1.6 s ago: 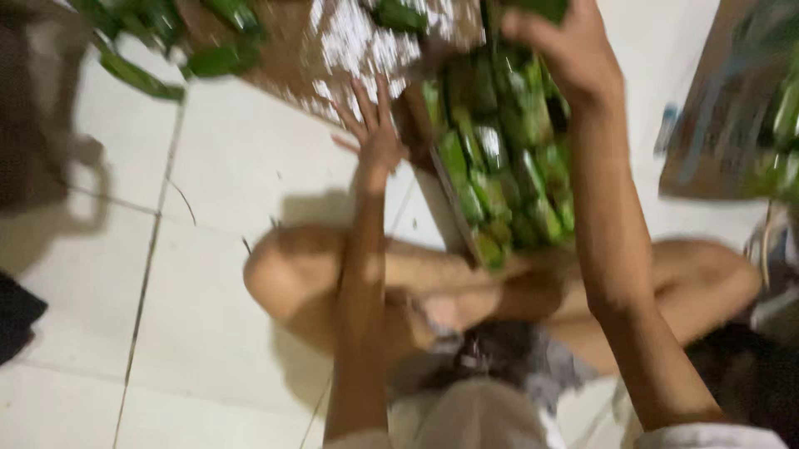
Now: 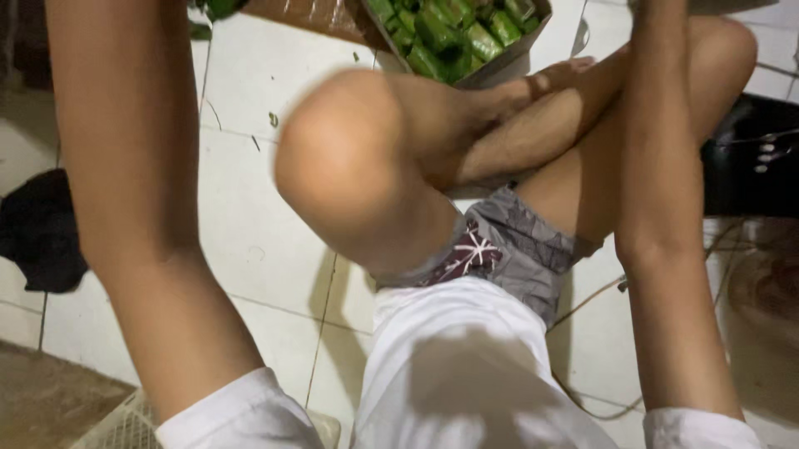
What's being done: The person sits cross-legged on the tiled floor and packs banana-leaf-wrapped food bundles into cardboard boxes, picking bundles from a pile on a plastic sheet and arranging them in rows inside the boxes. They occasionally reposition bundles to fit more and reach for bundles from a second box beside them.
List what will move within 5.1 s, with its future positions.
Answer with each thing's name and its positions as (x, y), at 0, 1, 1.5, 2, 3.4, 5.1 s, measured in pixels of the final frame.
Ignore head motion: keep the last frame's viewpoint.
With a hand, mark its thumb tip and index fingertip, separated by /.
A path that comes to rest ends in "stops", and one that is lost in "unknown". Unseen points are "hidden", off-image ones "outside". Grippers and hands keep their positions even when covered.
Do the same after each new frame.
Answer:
green banana-leaf bundle: hidden hidden (448, 53) (444, 29) outside hidden
left hand: (409, 83)/(397, 54) (402, 83)/(401, 63) (407, 82)/(411, 71) (420, 59)/(419, 60) outside outside

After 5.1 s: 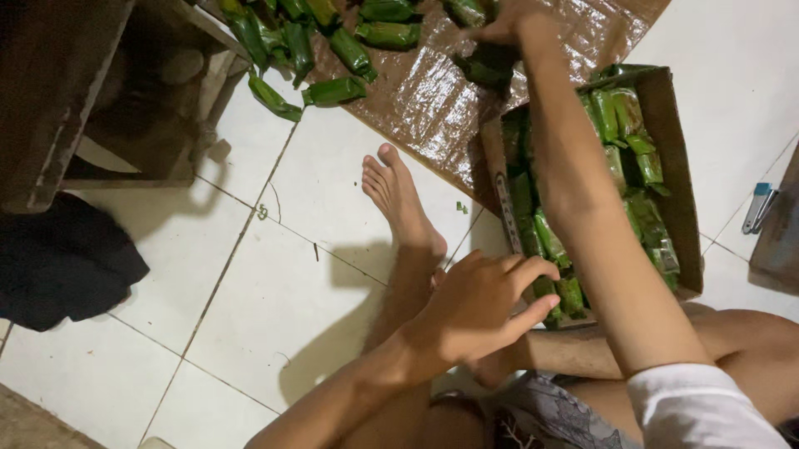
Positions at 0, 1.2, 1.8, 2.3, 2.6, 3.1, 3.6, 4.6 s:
loosely wrapped banana-leaf bundle: hidden hidden (623, 254) (622, 262) (602, 266) (636, 269) (626, 265) (723, 333)
green banana-leaf bundle: (468, 11) (662, 124) (631, 183) stops
left hand: (551, 303)/(550, 275) (517, 261)/(515, 232) (569, 266)/(575, 235) (584, 269)/(606, 245) (575, 260)/(600, 244) (639, 244)/(656, 234) (642, 275)/(647, 237) (592, 252)/(603, 212)
right hand: (447, 59)/outside (638, 160)/(655, 89) (628, 274)/(653, 238) (638, 289)/(649, 262) (603, 292)/(625, 273) (628, 288)/(652, 260) (656, 287)/(656, 261) (714, 342)/(767, 336)

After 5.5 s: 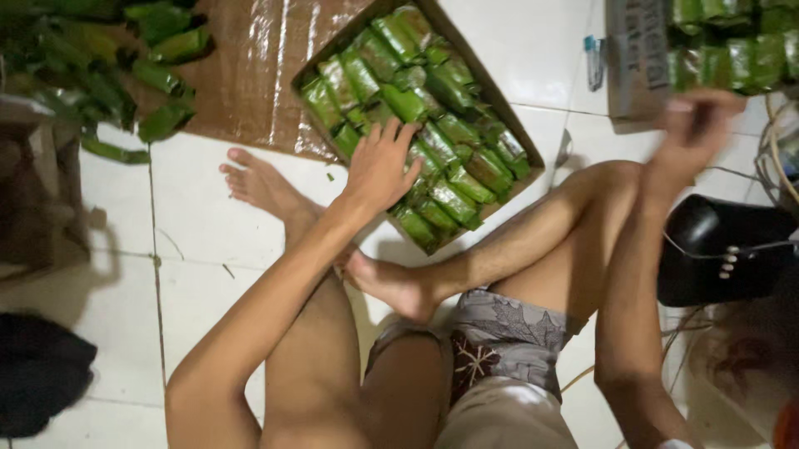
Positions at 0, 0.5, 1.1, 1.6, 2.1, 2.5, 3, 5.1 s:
loosely wrapped banana-leaf bundle: (661, 165) (694, 150) stops
green banana-leaf bundle: (452, 90) (469, 138) (490, 176) hidden hidden hidden hidden hidden
glossy banana-leaf bundle: hidden hidden hidden hidden (211, 41) (219, 85) (272, 139) hidden
left hand: (416, 160)/(412, 126) (411, 169)/(401, 132) (417, 165)/(409, 134) (246, 290)/(249, 258) (260, 302)/(259, 294) (272, 284)/(278, 272) (306, 277)/(312, 265) unknown
right hand: (666, 93)/(675, 91) (473, 168)/(479, 137) (474, 189)/(475, 180) (239, 67)/(194, 5) (211, 80)/(145, 0) (282, 140)/(202, 94) (240, 121)/(250, 75) (547, 127)/(542, 115)

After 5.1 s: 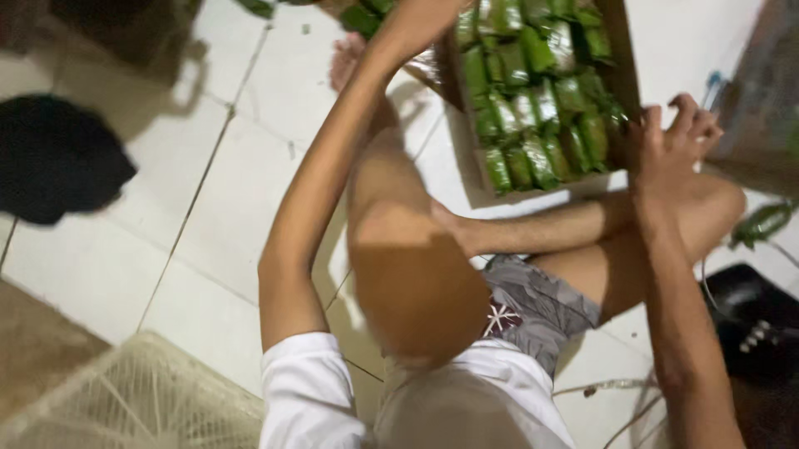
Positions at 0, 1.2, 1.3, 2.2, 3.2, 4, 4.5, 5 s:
slim banana-leaf bundle: (256, 6) (256, 6) (256, 6) (256, 6) (256, 6) (256, 6) (256, 6) (239, 1)
right hand: (643, 136)/(645, 122) outside outside outside outside outside outside outside

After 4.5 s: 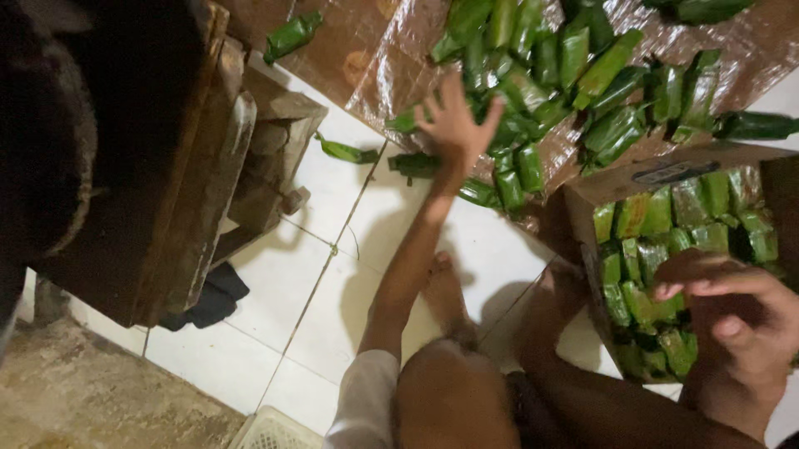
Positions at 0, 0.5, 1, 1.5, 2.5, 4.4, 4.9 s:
slim banana-leaf bundle: (346, 151) (342, 154) (425, 113) hidden hidden hidden hidden
dark green banana-leaf bundle: (415, 165) (415, 165) (430, 159) (461, 152) hidden hidden hidden
yellowish banana-leaf bundle: hidden hidden hidden hidden outside (446, 35) (446, 35)
left hand: (499, 102)/(451, 66) (387, 163)/(356, 145) (418, 160)/(410, 147) (487, 150)/(452, 122) outside (476, 99)/(450, 50) unknown
right hand: (723, 324)/(704, 300) (735, 319)/(714, 295) (728, 313)/(710, 294) (700, 310)/(680, 288) (638, 233)/(622, 217) unknown

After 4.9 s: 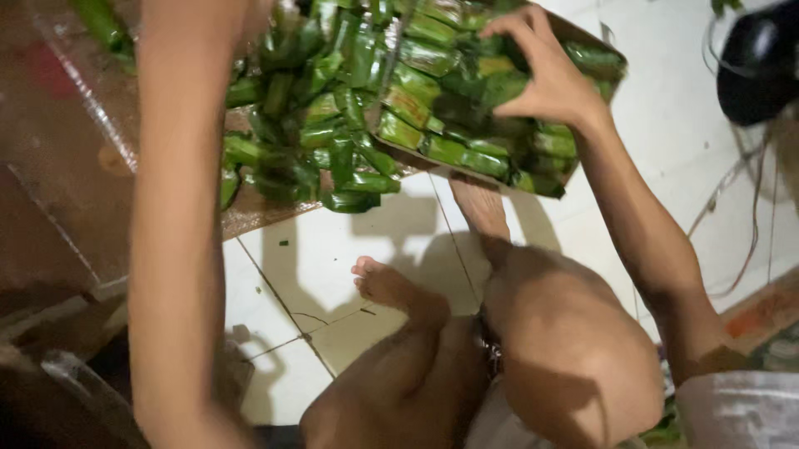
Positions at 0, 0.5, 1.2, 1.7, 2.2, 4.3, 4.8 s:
green banana-leaf bundle: (502, 91) (523, 151) (535, 159) hidden hidden hidden hidden
right hand: (497, 109)/(493, 36) (512, 162)/(522, 113) (553, 144)/(535, 131) (527, 130)/(528, 99) (524, 135)/(539, 112) (535, 129)/(537, 108) (547, 71)/(552, 24)

